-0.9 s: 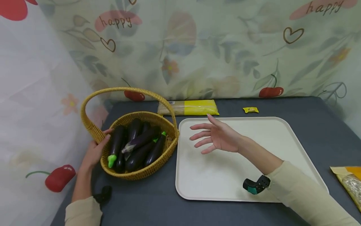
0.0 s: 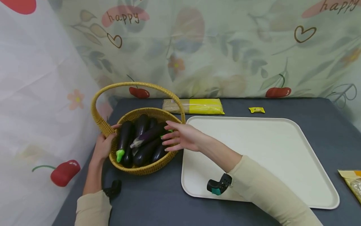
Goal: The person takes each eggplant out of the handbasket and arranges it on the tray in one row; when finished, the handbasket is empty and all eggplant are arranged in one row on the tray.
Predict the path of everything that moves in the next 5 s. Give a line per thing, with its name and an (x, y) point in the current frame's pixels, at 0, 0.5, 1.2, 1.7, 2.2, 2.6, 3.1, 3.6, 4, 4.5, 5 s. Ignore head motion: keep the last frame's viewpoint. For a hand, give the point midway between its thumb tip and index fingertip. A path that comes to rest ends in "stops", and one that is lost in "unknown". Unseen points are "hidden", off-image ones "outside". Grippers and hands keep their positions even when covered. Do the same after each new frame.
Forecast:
long purple eggplant with pale stem: (148, 136) (148, 136) (149, 135) (147, 137) (149, 134) (147, 134) (159, 148) (199, 172) (210, 161) (199, 147) (190, 146)
right hand: (167, 125) (164, 122) (156, 126) (154, 126) (155, 121) (152, 120) (161, 133) (194, 152) (208, 146) (200, 135) (194, 134)

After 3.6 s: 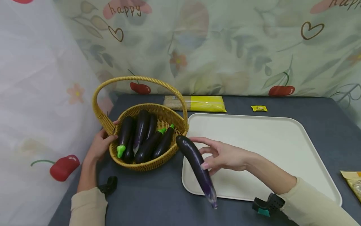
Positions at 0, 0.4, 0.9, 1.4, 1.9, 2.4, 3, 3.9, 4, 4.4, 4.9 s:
long purple eggplant with pale stem: (200, 169) (211, 159) (200, 144) (191, 143) (192, 144) (189, 145) stops
right hand: (195, 150) (209, 144) (201, 133) (195, 132) (197, 131) (201, 126) (188, 125) (159, 129) (159, 128) (160, 127) (159, 125)

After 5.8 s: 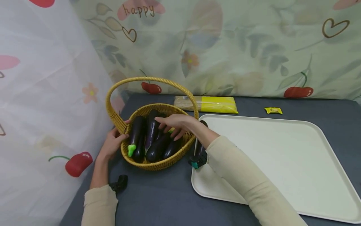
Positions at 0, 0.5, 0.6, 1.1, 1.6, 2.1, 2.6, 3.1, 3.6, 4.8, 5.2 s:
plump dark eggplant with green stem: (159, 148) (155, 149) (155, 149) (153, 149) (152, 149) (155, 148) (161, 147) (162, 143) (163, 137) (171, 143) (192, 161)
right hand: (159, 124) (155, 131) (154, 133) (149, 139) (149, 141) (151, 142) (155, 141) (158, 134) (160, 122) (175, 131) (193, 147)

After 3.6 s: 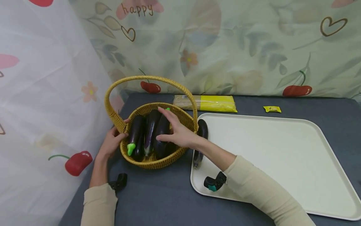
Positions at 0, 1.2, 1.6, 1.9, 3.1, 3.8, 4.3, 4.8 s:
plump dark eggplant with green stem: (162, 136) (170, 143) (191, 160) (213, 158) (213, 144) (215, 143) (212, 144) (211, 148)
right hand: (159, 121) (174, 130) (192, 146) (213, 146) (211, 133) (214, 134) stops

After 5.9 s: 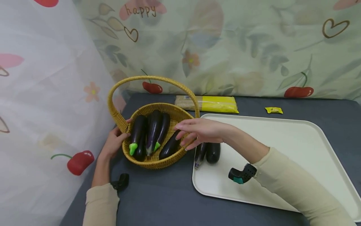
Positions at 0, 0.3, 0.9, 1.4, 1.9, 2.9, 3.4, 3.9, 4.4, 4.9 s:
tapered dark eggplant with small green stem: (171, 145) (171, 145) (169, 144) (167, 143) (166, 143) (165, 133) (162, 134) (190, 151) (224, 161) (231, 148)
right hand: (177, 128) (167, 124) (167, 123) (172, 123) (171, 128) (168, 116) (160, 113) (182, 126) (213, 137) (226, 130)

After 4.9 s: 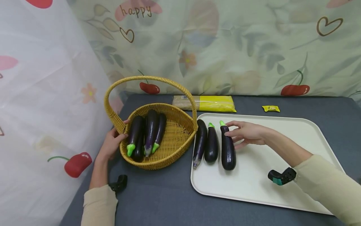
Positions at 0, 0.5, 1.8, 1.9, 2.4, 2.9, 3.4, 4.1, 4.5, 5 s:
right hand: (223, 130) (221, 129) (221, 108) (220, 107) (196, 128) (172, 123) (162, 123) (155, 126) (154, 126) (151, 126)

